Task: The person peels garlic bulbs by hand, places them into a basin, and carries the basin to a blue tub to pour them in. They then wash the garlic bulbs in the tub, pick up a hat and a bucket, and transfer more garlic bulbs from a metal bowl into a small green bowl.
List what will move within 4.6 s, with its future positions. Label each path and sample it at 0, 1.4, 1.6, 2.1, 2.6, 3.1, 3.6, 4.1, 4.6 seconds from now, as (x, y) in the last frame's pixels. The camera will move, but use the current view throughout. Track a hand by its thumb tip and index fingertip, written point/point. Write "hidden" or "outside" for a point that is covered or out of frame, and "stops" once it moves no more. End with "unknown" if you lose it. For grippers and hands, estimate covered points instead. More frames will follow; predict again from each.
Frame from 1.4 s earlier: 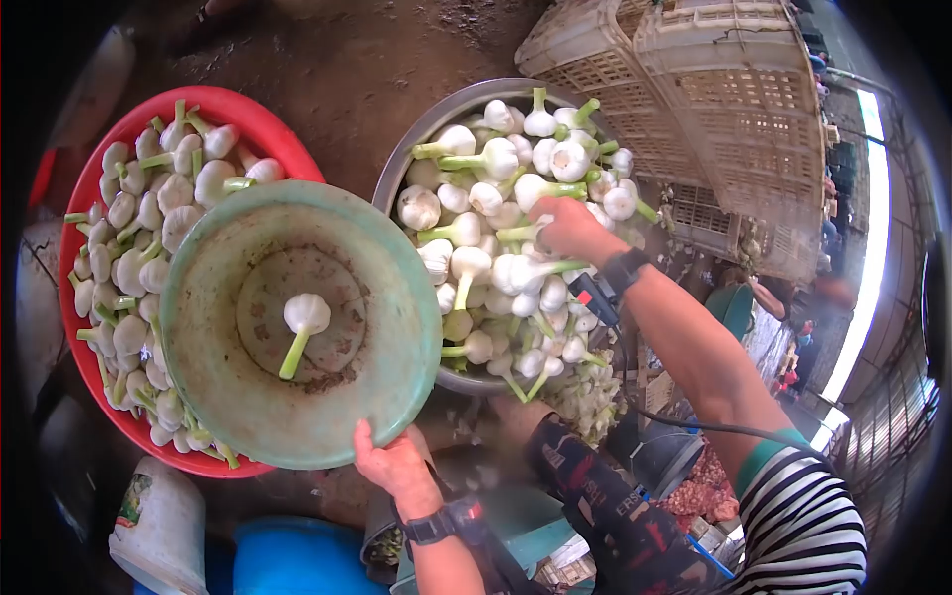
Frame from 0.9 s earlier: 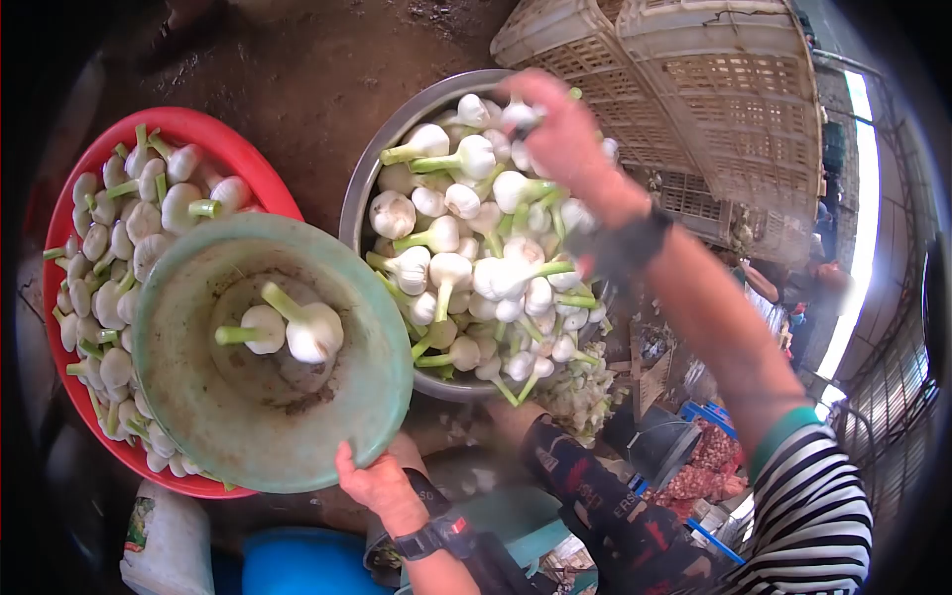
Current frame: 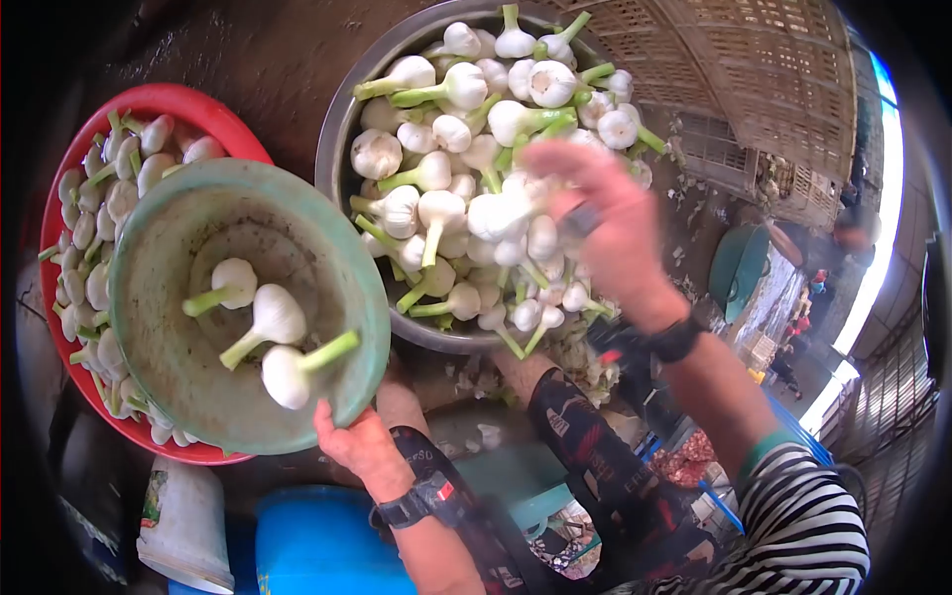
garlic bulb with green stem: hidden (569, 201) (569, 201) (543, 211) (301, 261) stops
garlic bulb with pale stem: (442, 211) (442, 211) (442, 211) (442, 211) (442, 211) (451, 210) (462, 178) (277, 328) (277, 328)
large garlic bulb: (510, 122) (510, 122) (510, 122) (510, 122) (510, 122) (510, 122) (510, 122) (508, 122) (337, 281)
right hand: (555, 201)/(543, 162) (560, 268)/(536, 232) (553, 263)/(524, 227) (560, 223)/(530, 192) (478, 243)/(432, 193) (469, 225)/(443, 194) (473, 215)/(448, 168) (531, 163)/(512, 145) (474, 259)/(456, 241)

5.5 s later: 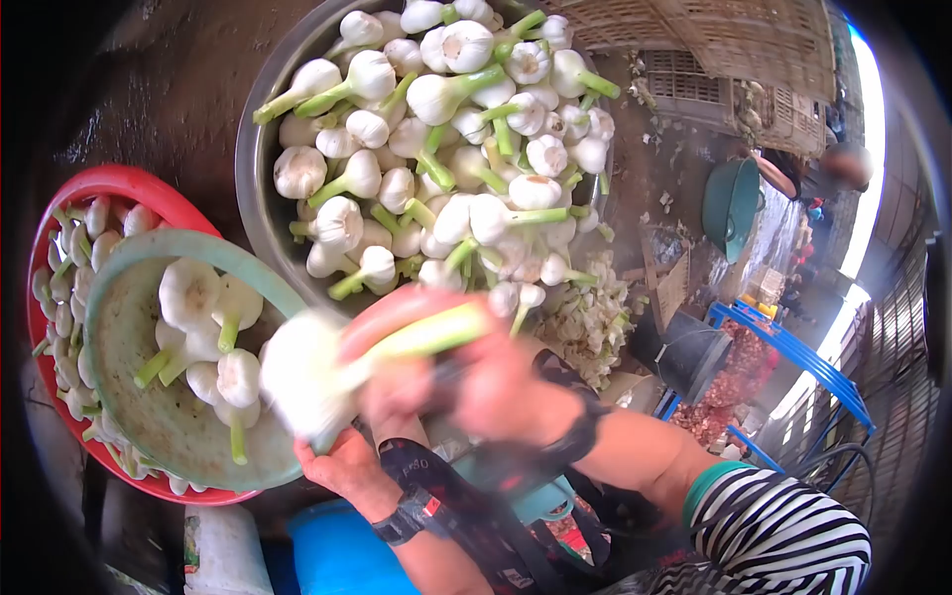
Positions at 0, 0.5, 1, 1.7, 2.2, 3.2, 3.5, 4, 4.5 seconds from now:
large garlic bulb: (312, 372) (272, 345) stops
garlic bulb with thick stem: hidden hidden (281, 294) (435, 120) (381, 146) stops
left hand: (294, 429)/(296, 403) (287, 435)/(289, 406) (292, 436)/(299, 389) (297, 422)/(306, 386) (297, 420)/(306, 387) (296, 419)/(304, 390) (296, 416)/(304, 389) (299, 414)/(307, 389) (357, 394)/(378, 354)
right hand: (387, 377)/(351, 335) (622, 116)/(621, 91) (423, 295)/(388, 254) (469, 202)/(458, 141) (523, 62)/(511, 32) (413, 164)/(368, 131) (408, 169)/(368, 154) (437, 60)/(459, 35) (337, 333)/(293, 202)

